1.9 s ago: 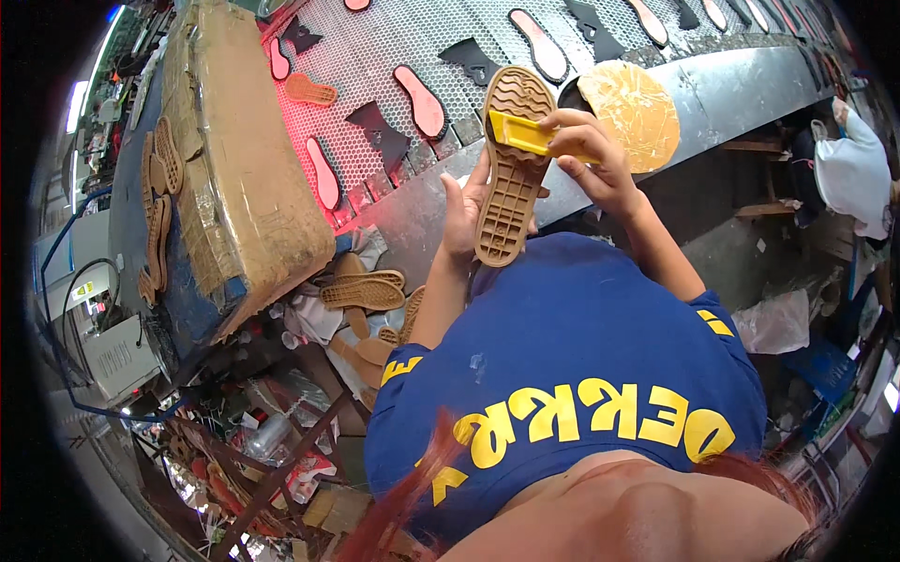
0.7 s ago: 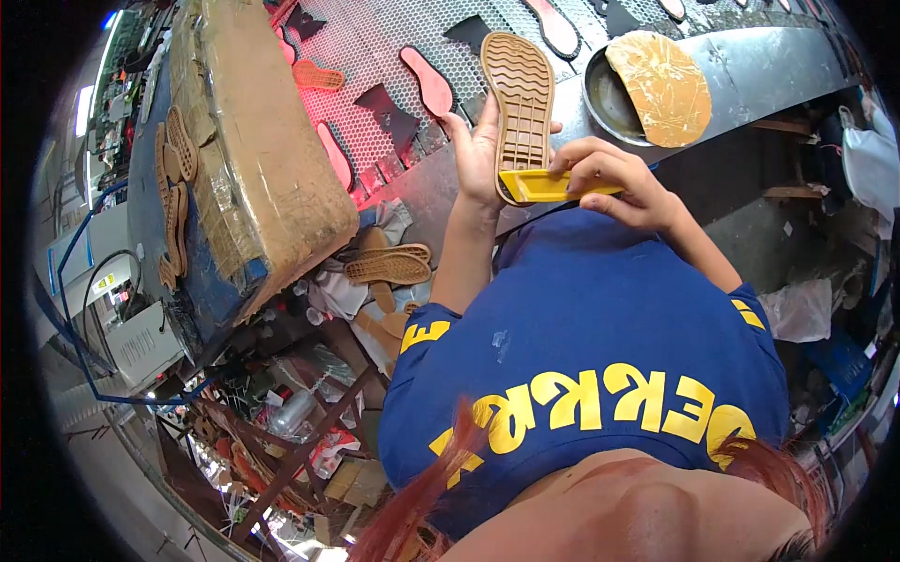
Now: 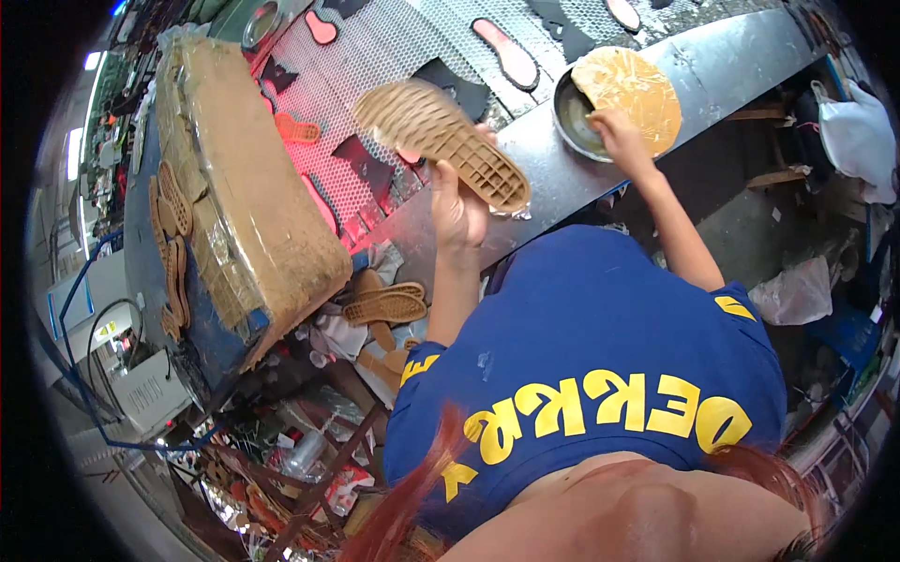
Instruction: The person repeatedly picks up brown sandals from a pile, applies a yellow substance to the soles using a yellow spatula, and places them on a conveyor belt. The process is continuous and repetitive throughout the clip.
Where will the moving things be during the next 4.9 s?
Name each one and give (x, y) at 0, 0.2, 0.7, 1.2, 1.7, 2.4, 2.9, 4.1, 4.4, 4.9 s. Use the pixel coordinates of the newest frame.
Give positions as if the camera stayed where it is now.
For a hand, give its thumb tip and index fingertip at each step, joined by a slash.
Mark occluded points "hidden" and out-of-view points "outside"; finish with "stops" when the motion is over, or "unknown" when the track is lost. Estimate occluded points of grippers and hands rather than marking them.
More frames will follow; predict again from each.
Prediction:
yellow spatula brush: (596, 121) (595, 119) (592, 113) (521, 165) (541, 145) (486, 192) (474, 220) (507, 110) (510, 194) (510, 128)
brown rubber sole: (443, 140) (433, 176) (444, 199) (463, 208) (460, 207) (471, 191) (482, 186) (469, 186) (465, 182) (472, 189)
left hand: (445, 158)/(455, 126) (458, 174)/(410, 145) (485, 186)/(433, 158) (511, 190)/(492, 143) (508, 186)/(488, 143) (481, 168)/(456, 131) (479, 185)/(478, 141) (414, 159)/(492, 138) (415, 143)/(479, 111) (425, 154)/(492, 129)
right hand: (600, 126)/(596, 117) (593, 140)/(585, 130) (614, 124)/(605, 111) (530, 203)/(536, 169) (541, 171)/(555, 148) (498, 227)/(502, 194) (497, 260)/(493, 222) (506, 114)/(500, 94) (502, 188)/(489, 183) (509, 133)/(493, 122)

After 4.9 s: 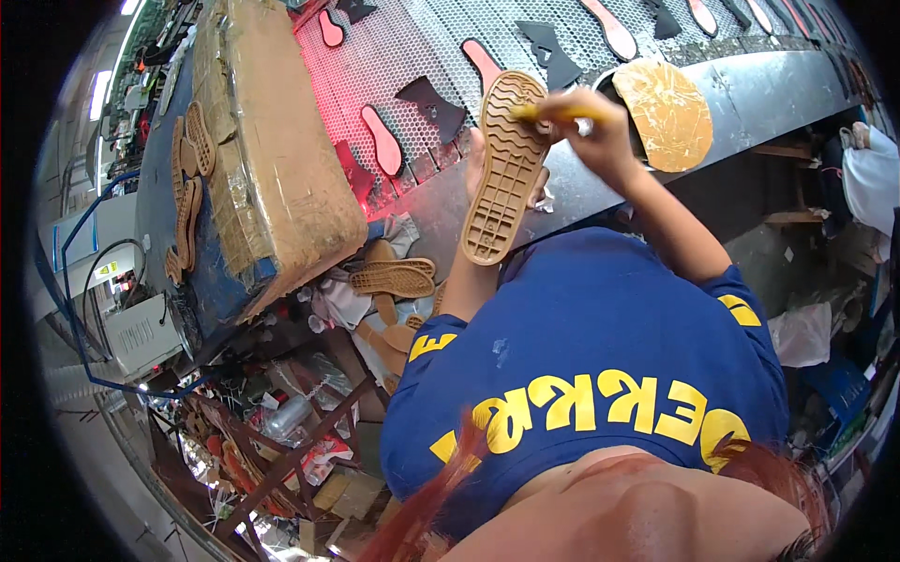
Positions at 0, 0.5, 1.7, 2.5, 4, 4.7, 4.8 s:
yellow spatula brush: (554, 112) (541, 186) (663, 118) (623, 136) (559, 98) (536, 187) (536, 192)
brown rubber sole: (506, 167) (515, 167) (341, 90) stops
brown rubber sole: (392, 282) (392, 282) (390, 279) (455, 205) (521, 144) (493, 142) (492, 144)
left hand: (467, 124)/(536, 111) (480, 121)/(528, 101) (418, 271)/(387, 299) (453, 205)/(440, 203) (483, 176)/(548, 150) (430, 152)/(507, 123) (431, 147)/(513, 124)
right hand: (552, 118)/(540, 104) (538, 195)/(524, 184) (654, 120)/(656, 112) (621, 135)/(621, 127) (553, 118)/(563, 91) (541, 209)/(539, 182) (543, 215)/(539, 190)

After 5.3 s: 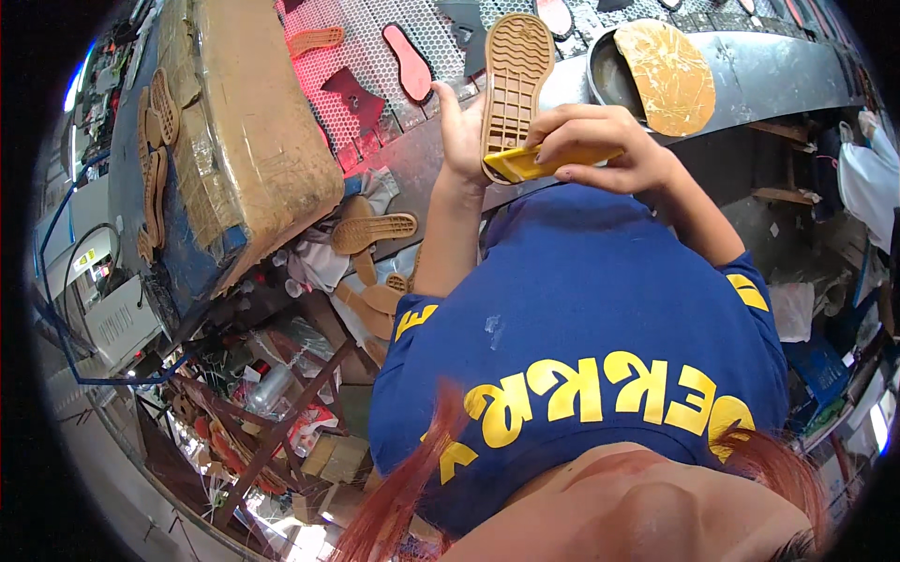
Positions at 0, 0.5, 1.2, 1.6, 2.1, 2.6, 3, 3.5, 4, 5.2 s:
yellow spatula brush: (546, 160) (627, 53) (617, 89) (590, 77) (570, 87) (565, 96) (518, 142) (517, 154) (527, 149) (514, 106)
brown rubber sole: (513, 98) (499, 82) (454, 118) (467, 124) (476, 135) (478, 135) (483, 123) (503, 122) (509, 123) (487, 122)
left hand: (423, 86)/(520, 74) (433, 81)/(515, 71) (511, 123)/(444, 79) (528, 131)/(464, 78) (537, 147)/(506, 74) (540, 133)/(510, 74) (462, 96)/(471, 68) (525, 126)/(516, 74) (539, 148)/(540, 83) (438, 84)/(510, 67)
right hand: (562, 175)/(550, 160) (636, 60)/(630, 47) (620, 87)/(615, 86) (590, 98)/(593, 75) (565, 113)/(576, 86) (556, 121)/(569, 95) (510, 184)/(521, 139) (513, 200)/(519, 148) (547, 172)/(547, 154) (526, 111)/(507, 101)

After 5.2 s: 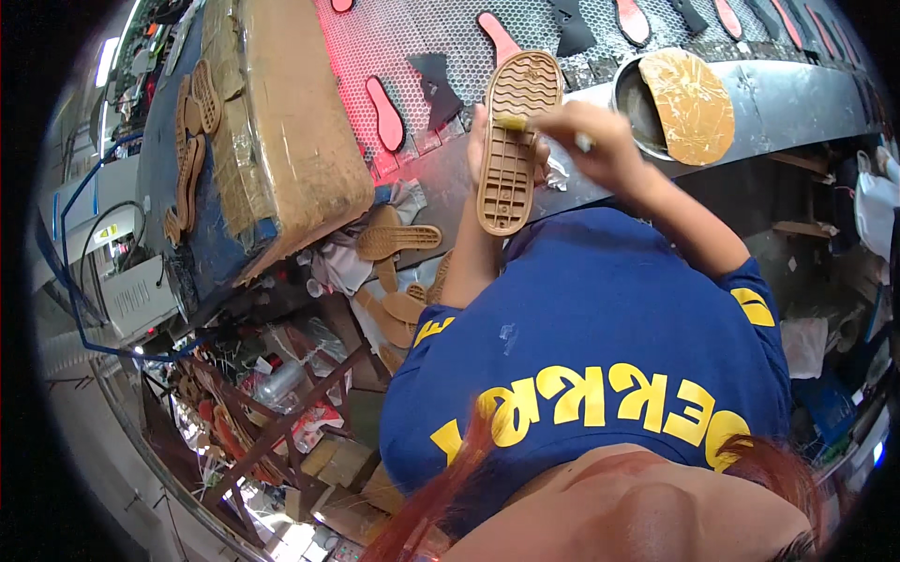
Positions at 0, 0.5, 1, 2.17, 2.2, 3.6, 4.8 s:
yellow spatula brush: (540, 128) (616, 87) (670, 124) (645, 117) (646, 115) (605, 84) (570, 172)
brown rubber sole: (515, 142) (458, 91) hidden (362, 51) stops
brown rubber sole: (398, 240) (398, 240) (398, 240) (531, 124) (533, 125) (566, 142) (553, 116)
left hand: (471, 103)/(538, 90) (436, 60)/(497, 37) (436, 168)/(397, 165) (530, 159)/(538, 134) (529, 158)/(541, 135) (514, 148)/(566, 147) (493, 125)/(555, 114)
right hand: (551, 133)/(534, 123) (628, 87)/(620, 74) (681, 124)/(677, 113) (651, 116)/(648, 109) (654, 116)/(649, 109) (610, 97)/(614, 85) (572, 197)/(577, 170)

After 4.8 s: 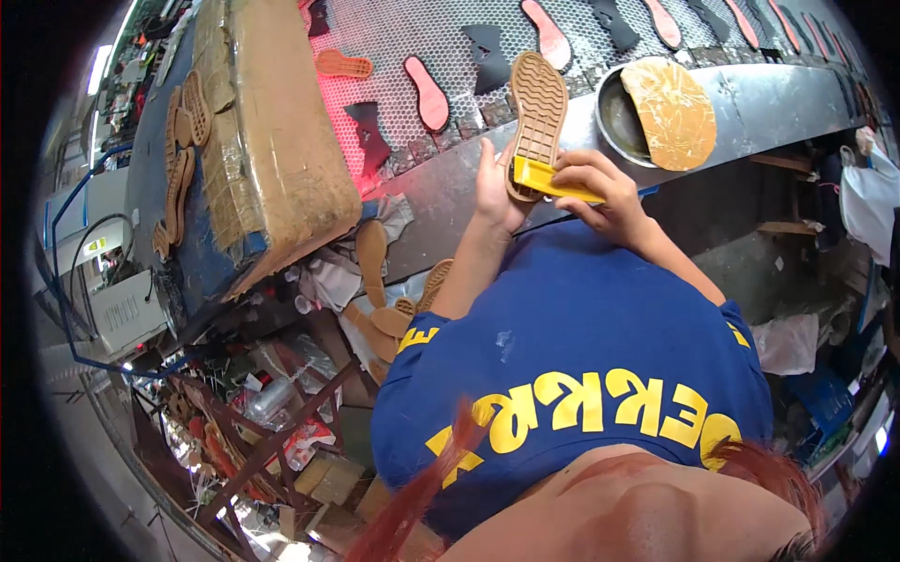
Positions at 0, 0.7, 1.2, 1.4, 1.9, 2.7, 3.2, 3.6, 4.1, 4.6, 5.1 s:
yellow spatula brush: (553, 181) (566, 194) (649, 122) (641, 125) (634, 118) (568, 144) (538, 162) (518, 187) (521, 194) (526, 171) (518, 178)
brown rubber sole: (536, 126) (576, 152) (501, 132) (480, 162) (476, 182) (496, 188) (504, 171) (516, 160) (526, 165) (519, 162) (518, 162)
left hand: (477, 138)/(538, 126) (503, 135)/(568, 150) (522, 160)/(515, 120) (523, 166)/(486, 122) (520, 166)/(480, 129) (546, 163)/(527, 124) (517, 146)/(495, 114) (543, 166)/(523, 123) (555, 175)/(539, 128) (559, 184)/(552, 132) (562, 190)/(561, 135)
right hand: (556, 206)/(560, 179) (598, 195)/(584, 190) (655, 126)/(652, 117) (628, 134)/(627, 128) (651, 121)/(638, 115) (567, 165)/(577, 145) (533, 193)/(546, 162) (522, 231)/(528, 189) (541, 225)/(537, 198) (554, 189)/(551, 172) (545, 196)/(539, 182)

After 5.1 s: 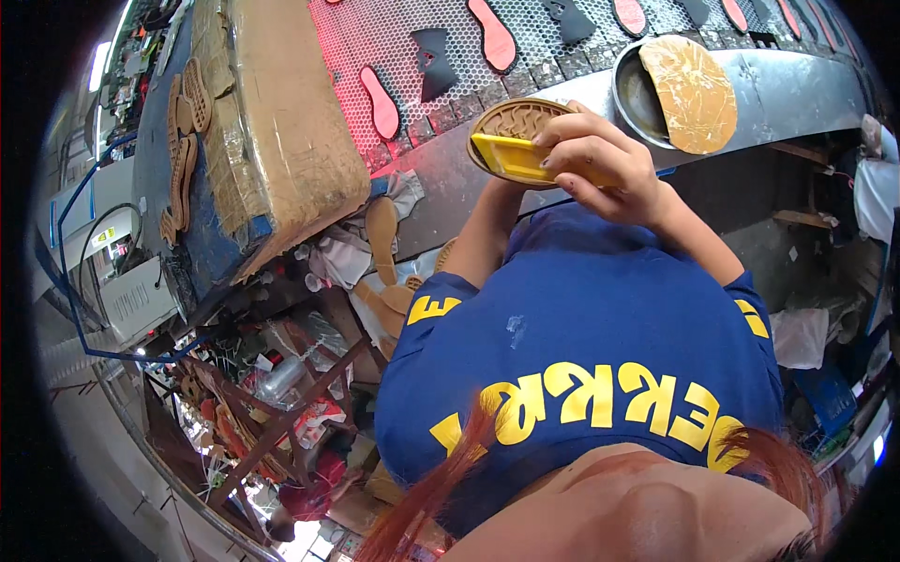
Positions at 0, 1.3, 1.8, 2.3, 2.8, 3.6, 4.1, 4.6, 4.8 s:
yellow spatula brush: (532, 159) (549, 43) (565, 50) (528, 190) (595, 104) (678, 96) (660, 110) (645, 113) (655, 92)
brown rubber sole: (532, 140) (496, 112) (512, 126) (495, 124) (471, 86) (368, 51) (329, 42) stops
brown rubber sole: (381, 237) (381, 237) (381, 237) (381, 237) (381, 237) (379, 245) (411, 199) (542, 117) (554, 118)
left hand: (577, 170)/(577, 113) (447, 100)/(532, 95) (468, 104)/(546, 109) (461, 99)/(529, 89) (441, 69)/(496, 46) (397, 251)/(383, 251) (422, 235)/(410, 217) (496, 132)/(545, 124) (497, 131)/(556, 122)
right hand: (560, 178)/(554, 164) (560, 53)/(566, 23) (567, 59)/(558, 39) (530, 187)/(520, 183) (594, 102)/(593, 90) (681, 90)/(680, 81) (657, 112)/(654, 103) (647, 109)/(646, 102) (667, 92)/(663, 81)

